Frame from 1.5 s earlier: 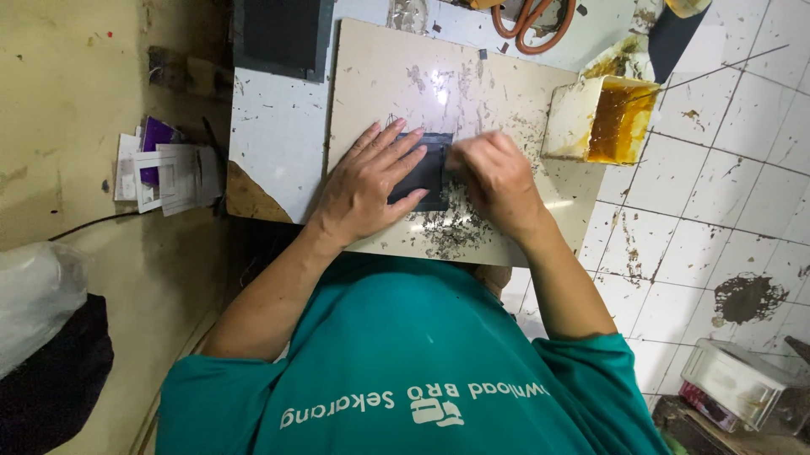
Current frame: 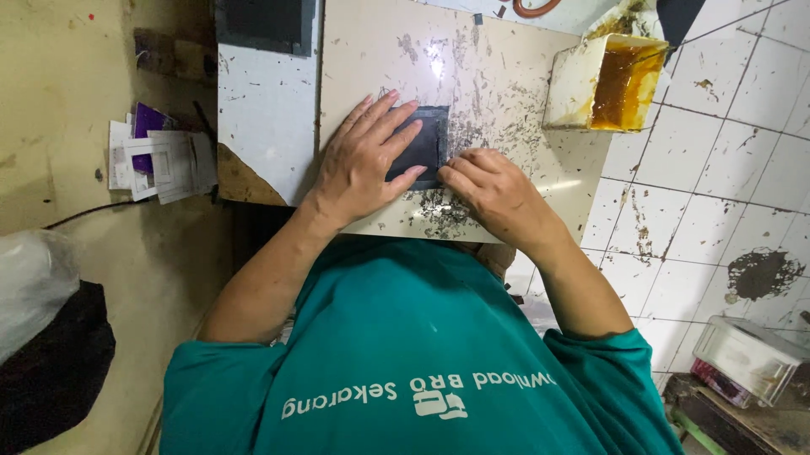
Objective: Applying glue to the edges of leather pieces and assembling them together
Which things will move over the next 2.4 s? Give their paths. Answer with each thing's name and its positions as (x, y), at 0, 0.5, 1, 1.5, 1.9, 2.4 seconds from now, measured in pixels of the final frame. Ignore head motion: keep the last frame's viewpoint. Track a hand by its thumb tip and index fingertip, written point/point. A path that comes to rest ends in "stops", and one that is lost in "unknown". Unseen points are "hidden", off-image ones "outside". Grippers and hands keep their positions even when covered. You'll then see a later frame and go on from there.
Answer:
dark square leather piece: (414, 148) (415, 147) (414, 148) (414, 149) (413, 150) outside
small white stick tool: hidden hidden hidden (455, 179) (481, 155) (510, 126)
left hand: (424, 168)/(421, 125) (421, 167)/(418, 124) (418, 167)/(409, 120) (418, 171)/(406, 113) (417, 172)/(404, 110) outside
right hand: (451, 180)/(439, 173) (439, 192)/(438, 175) (445, 186)/(437, 177) (460, 176)/(448, 167) (489, 157)/(487, 151) (530, 132)/(530, 124)

